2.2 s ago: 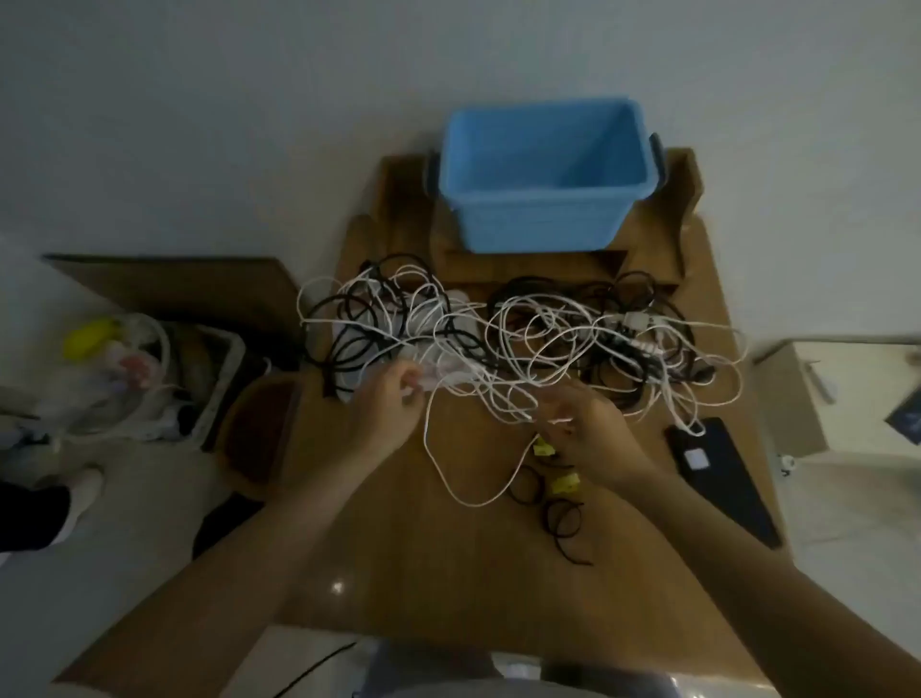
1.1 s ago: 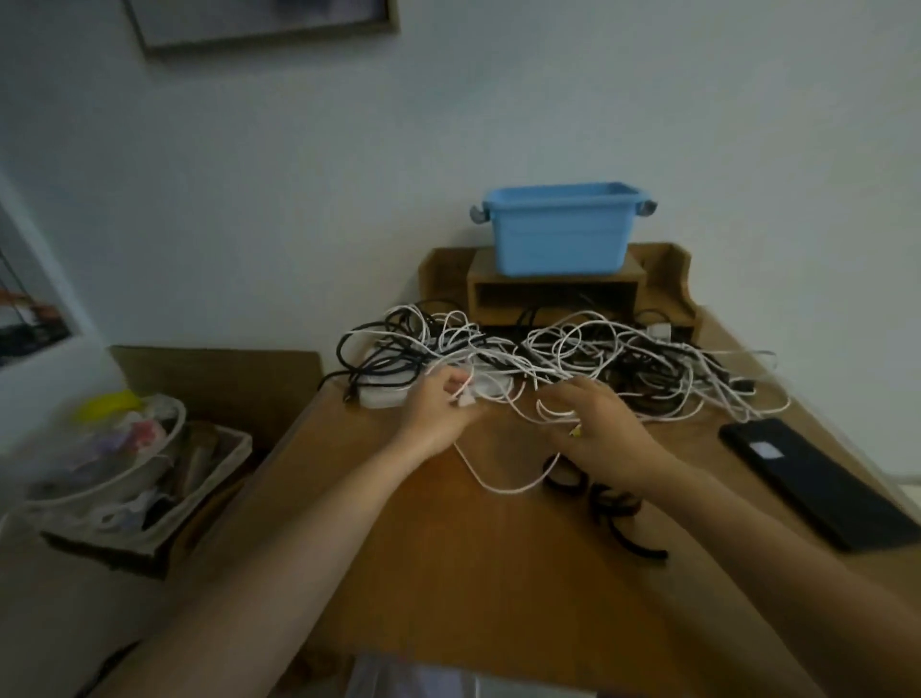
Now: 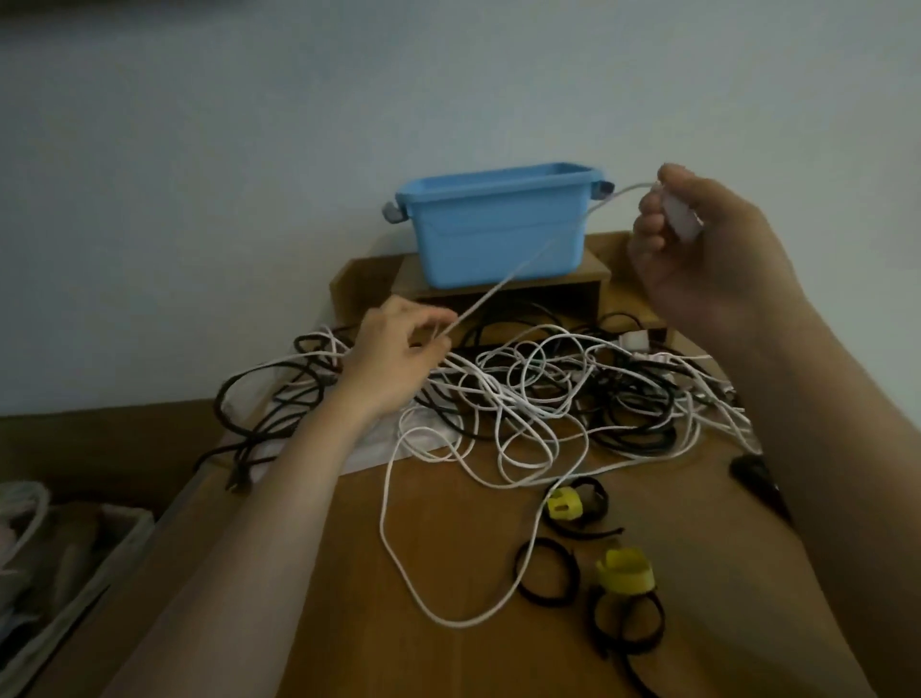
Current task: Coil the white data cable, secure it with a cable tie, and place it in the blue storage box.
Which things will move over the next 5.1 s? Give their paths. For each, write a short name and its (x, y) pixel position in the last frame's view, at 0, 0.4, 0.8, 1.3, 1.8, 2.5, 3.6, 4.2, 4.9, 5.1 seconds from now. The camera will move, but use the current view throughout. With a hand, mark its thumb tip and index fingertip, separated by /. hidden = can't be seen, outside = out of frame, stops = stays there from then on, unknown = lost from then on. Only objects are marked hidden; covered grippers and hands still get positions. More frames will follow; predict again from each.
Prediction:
white data cable with plug: (511, 276) (507, 225) (494, 222) (549, 281) (520, 299) (487, 336) (566, 267) (520, 166) (516, 295) (514, 331)
left hand: (448, 334)/(460, 315) (416, 287)/(422, 316) (405, 178)/(437, 229) (421, 315)/(430, 322) (525, 346)/(530, 350) (475, 306)/(475, 311) (436, 328)/(433, 337) (398, 176)/(407, 215) (541, 364)/(531, 374) (489, 299)/(488, 319)
right hand: (658, 182)/(661, 183) (633, 242)/(618, 239) (582, 279)/(578, 312) (719, 246)/(732, 257) (573, 279)/(550, 294) (523, 294)/(525, 331) (750, 225)/(714, 234) (619, 272)/(609, 287) (507, 313)/(509, 342) (514, 303)/(506, 351)

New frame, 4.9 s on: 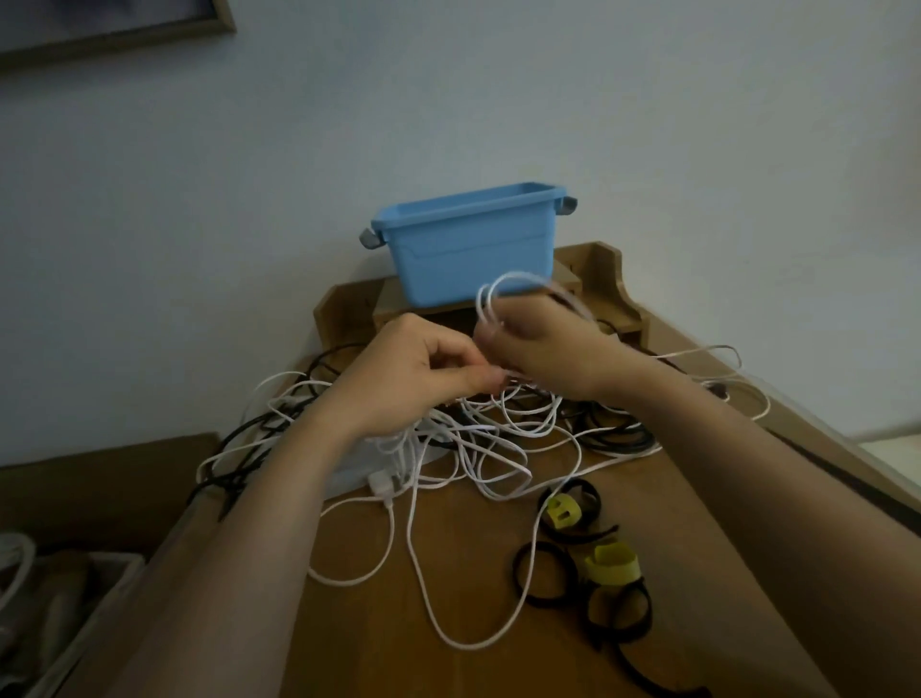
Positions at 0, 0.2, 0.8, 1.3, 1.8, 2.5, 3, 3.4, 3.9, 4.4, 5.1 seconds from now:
white data cable with plug: (486, 309) (487, 343) (529, 309) (530, 309) (514, 288) (471, 300) (519, 300) (576, 317) (499, 310) (576, 285) (523, 307)
left hand: (510, 370)/(503, 381) (458, 314)/(459, 333) (466, 361)/(482, 384) (314, 368)/(326, 373) (341, 338)/(344, 342) (527, 379)/(534, 402) (473, 295)/(465, 277) (483, 301)/(522, 326) (385, 275)/(419, 254) (435, 356)/(450, 351) (481, 314)/(492, 323)
right hand: (478, 326)/(482, 353) (482, 316)/(480, 362) (619, 235)/(648, 266) (720, 266)/(717, 272) (599, 232)/(619, 266) (597, 216)/(584, 229) (623, 266)/(594, 252) (559, 280)/(560, 251) (512, 297)/(512, 345) (659, 238)/(679, 256) (508, 288)/(488, 318)

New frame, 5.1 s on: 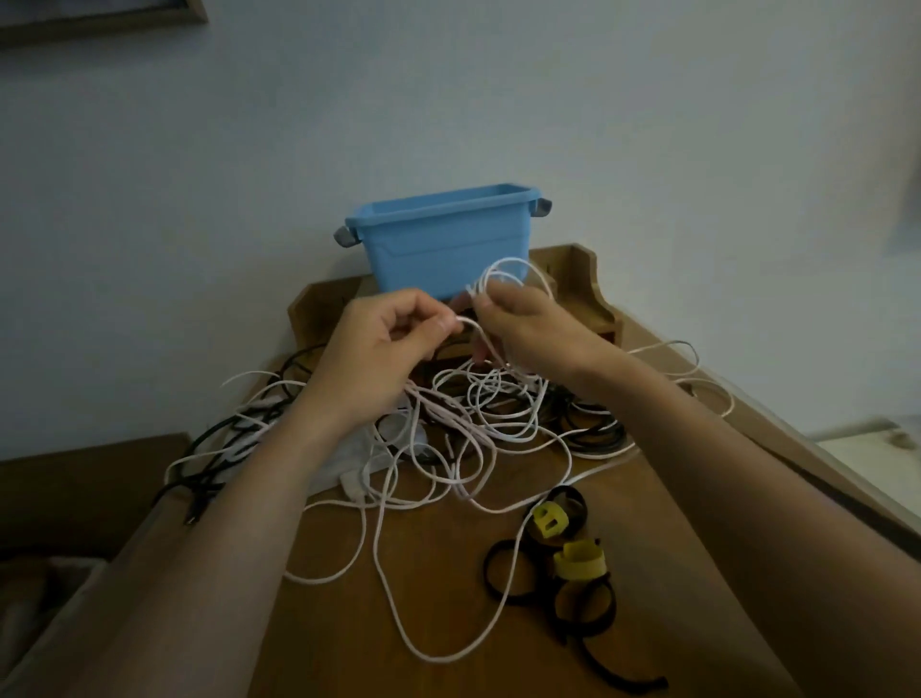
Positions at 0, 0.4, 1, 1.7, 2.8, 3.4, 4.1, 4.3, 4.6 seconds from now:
white data cable with plug: (489, 309) (449, 340) (554, 265) (508, 315) (449, 357) (446, 359) (470, 319) (510, 296) (548, 272)
left hand: (448, 317)/(458, 326) (433, 344)/(442, 335) (407, 369)/(409, 377) (256, 246)/(286, 255) (449, 348)/(424, 356) (449, 377)/(441, 359) (443, 356)/(441, 356) (444, 361)/(435, 375) (390, 327)/(385, 346)
right hand: (475, 291)/(456, 321) (445, 293)/(485, 351) (623, 185)/(641, 238) (517, 282)/(523, 316) (442, 322)/(449, 371) (449, 321)/(460, 356) (482, 277)/(518, 312) (540, 234)/(564, 274) (611, 211)/(627, 255)

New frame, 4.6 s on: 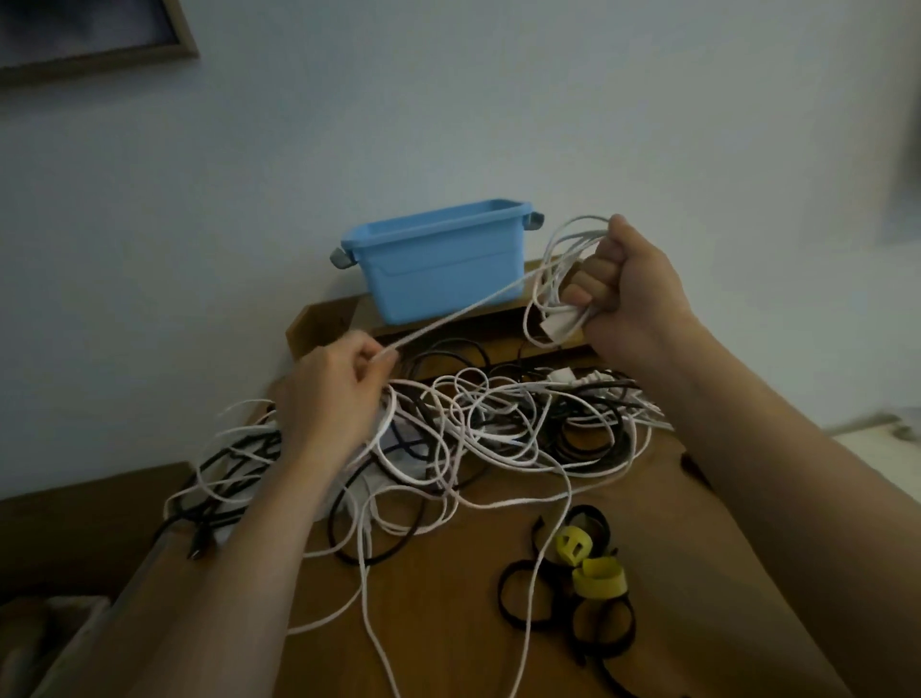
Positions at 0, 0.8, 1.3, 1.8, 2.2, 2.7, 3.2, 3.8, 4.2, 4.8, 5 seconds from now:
white data cable with plug: (550, 285) (575, 334) (486, 364) (435, 406) (500, 326) (616, 286) (577, 309) (463, 386) (454, 357) (479, 349) (518, 322)
left hand: (394, 345)/(390, 364) (338, 338)/(341, 345) (440, 354)/(444, 368) (342, 304)/(356, 326) (413, 357)/(424, 354) (423, 382)/(427, 388) (439, 364)/(448, 371) (452, 337)/(435, 322) (449, 362)/(465, 345) (456, 379)/(459, 375) (451, 383)/(459, 388)
right hand: (608, 222)/(627, 265) (608, 284)/(610, 292) (459, 314)/(453, 357) (434, 366)/(442, 393) (528, 266)/(526, 289) (667, 243)/(657, 245) (578, 259)/(565, 266) (453, 322)/(453, 360) (462, 321)/(473, 367) (492, 290)/(515, 324) (554, 262)/(565, 291)

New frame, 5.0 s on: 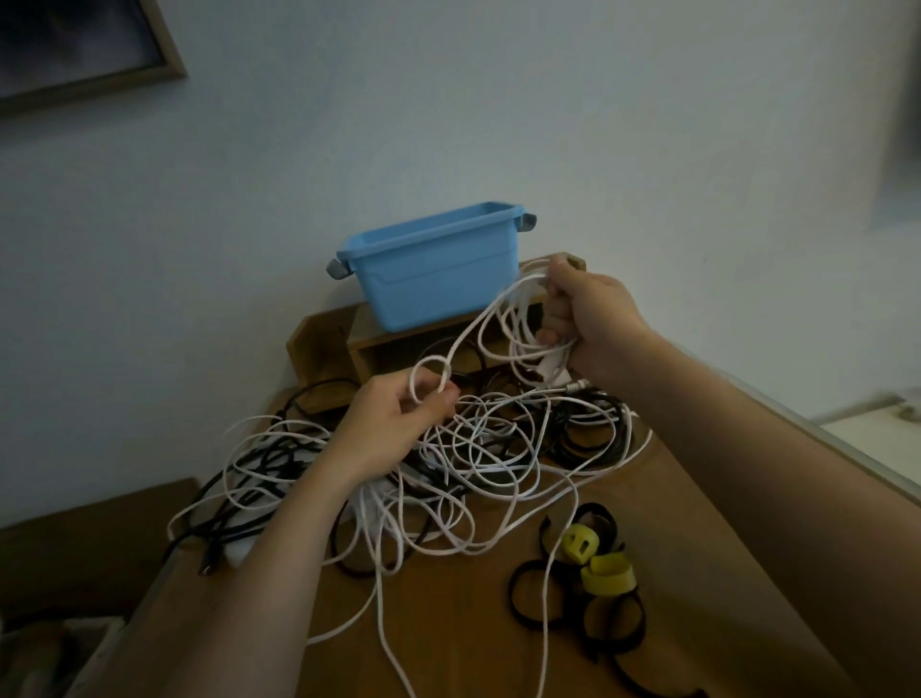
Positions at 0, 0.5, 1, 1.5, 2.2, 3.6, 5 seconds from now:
white data cable with plug: (515, 324) (569, 304) (605, 313) (532, 326) (537, 333) (535, 324) (511, 347)
left hand: (452, 387)/(459, 392) (466, 398)/(471, 382) (368, 397)/(386, 414) (441, 369)/(442, 391) (286, 353)/(297, 376) (467, 425)/(465, 415) (379, 393)/(382, 388)
right hand: (548, 263)/(559, 291) (613, 255)/(608, 275) (649, 295)/(642, 296) (526, 274)/(512, 291) (570, 295)/(584, 303) (553, 267)/(529, 279) (518, 299)/(559, 313)

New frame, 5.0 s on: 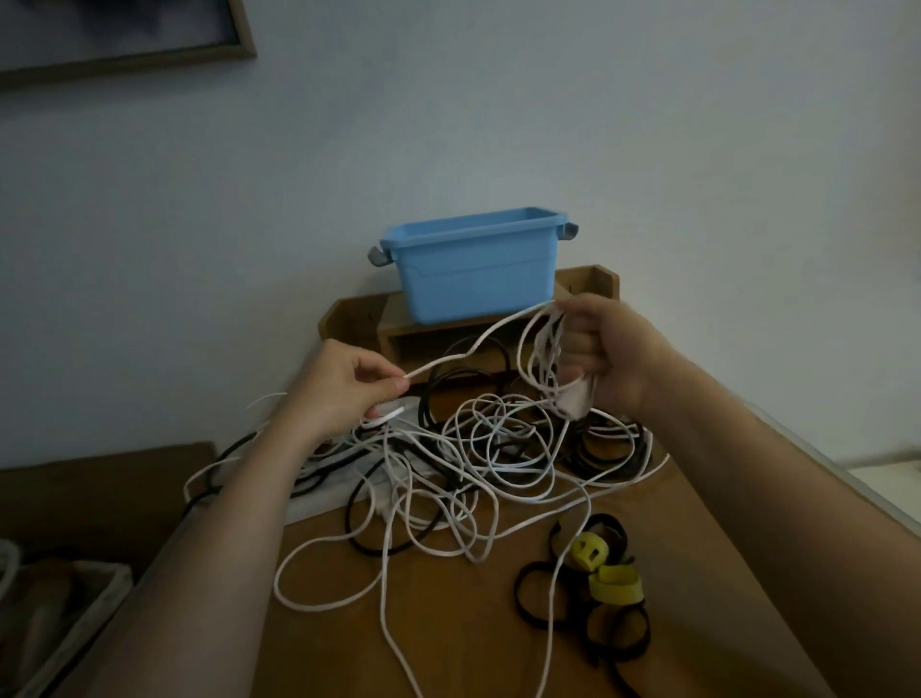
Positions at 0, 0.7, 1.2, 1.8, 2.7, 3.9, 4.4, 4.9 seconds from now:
white data cable with plug: (544, 353) (653, 312) (538, 373) (474, 386) (570, 320) (566, 309) (573, 326) (569, 344)
left hand: (409, 381)/(413, 377) (424, 352)/(441, 353) (490, 357)/(495, 363) (481, 338)/(501, 347) (468, 373)/(474, 375) (415, 71)/(398, 83) (441, 205)/(429, 210) (514, 415)/(506, 429)
right hand: (555, 306)/(596, 325) (657, 291)/(663, 270) (505, 348)/(478, 364) (490, 326)/(506, 360) (615, 285)/(617, 297) (596, 289)/(579, 293) (604, 299)/(599, 308) (561, 286)/(549, 310)

